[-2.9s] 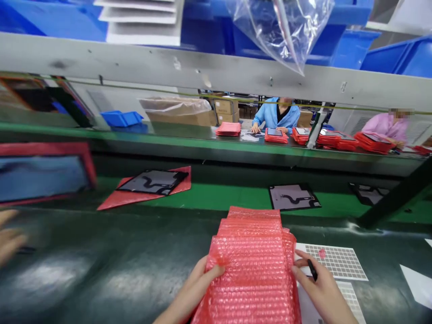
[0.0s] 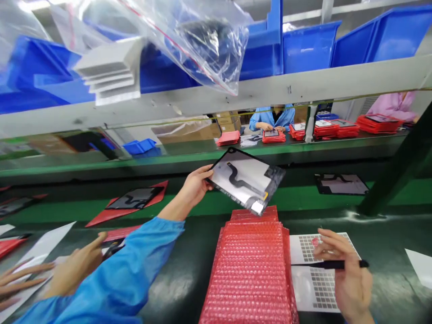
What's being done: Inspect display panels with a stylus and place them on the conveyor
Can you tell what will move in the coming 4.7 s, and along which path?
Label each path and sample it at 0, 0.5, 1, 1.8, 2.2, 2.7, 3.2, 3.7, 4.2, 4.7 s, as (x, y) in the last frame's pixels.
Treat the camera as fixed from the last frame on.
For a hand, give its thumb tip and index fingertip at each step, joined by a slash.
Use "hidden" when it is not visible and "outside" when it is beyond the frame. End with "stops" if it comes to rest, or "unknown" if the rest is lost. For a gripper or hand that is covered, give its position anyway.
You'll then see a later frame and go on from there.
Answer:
display panel with black flex cable: (246, 179) (255, 267) (243, 258) stops
black stylus: (332, 265) (323, 239) (319, 230) (320, 226) (302, 237) (294, 244) (293, 244) (293, 245) (339, 266) (345, 296)
left hand: (215, 168)/(216, 167) (247, 222)/(249, 219) (243, 216)/(247, 218) (242, 235)/(243, 226) (278, 302)/(274, 270) (276, 300)/(275, 270) (276, 302)/(274, 271) (275, 306)/(276, 266) (267, 295)/(273, 260) (268, 291)/(273, 260)
right hand: (350, 249)/(324, 243) (317, 224)/(321, 242) (309, 227)/(311, 234) (310, 222)/(314, 232) (296, 232)/(298, 243) (284, 242)/(285, 254) (284, 242)/(284, 254) (284, 242)/(284, 252) (326, 263)/(328, 272) (328, 294)/(333, 309)

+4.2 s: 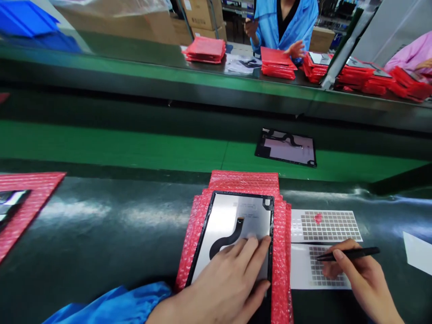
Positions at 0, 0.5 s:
black stylus: (348, 255) (342, 277)
right hand: (333, 250)/(329, 255) (324, 273)/(323, 282)

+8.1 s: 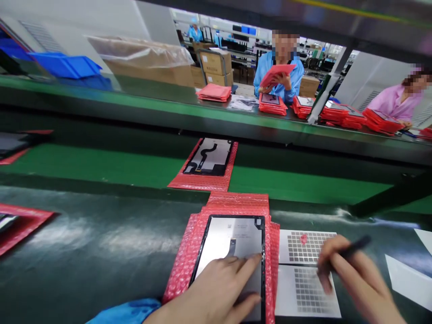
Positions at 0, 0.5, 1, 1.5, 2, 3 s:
black stylus: hidden (313, 229) (311, 227) (305, 233) (288, 242) (287, 242)
left hand: (255, 301)/(264, 263) (249, 309)/(262, 261) (252, 306)/(262, 262) (258, 307)/(264, 266) (257, 308)/(266, 268) (257, 311)/(267, 265)

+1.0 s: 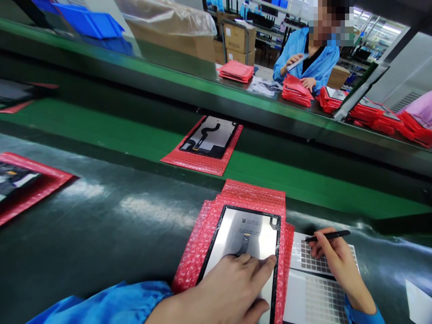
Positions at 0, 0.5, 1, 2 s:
black stylus: (328, 236) (324, 242) (304, 248) (303, 248)
left hand: (259, 306)/(272, 262) (265, 308)/(275, 267) (263, 308)/(277, 270) (263, 311)/(279, 268)
right hand: (318, 232)/(316, 238) (318, 236)/(311, 245) (298, 244)/(292, 255) (297, 243)/(289, 257)

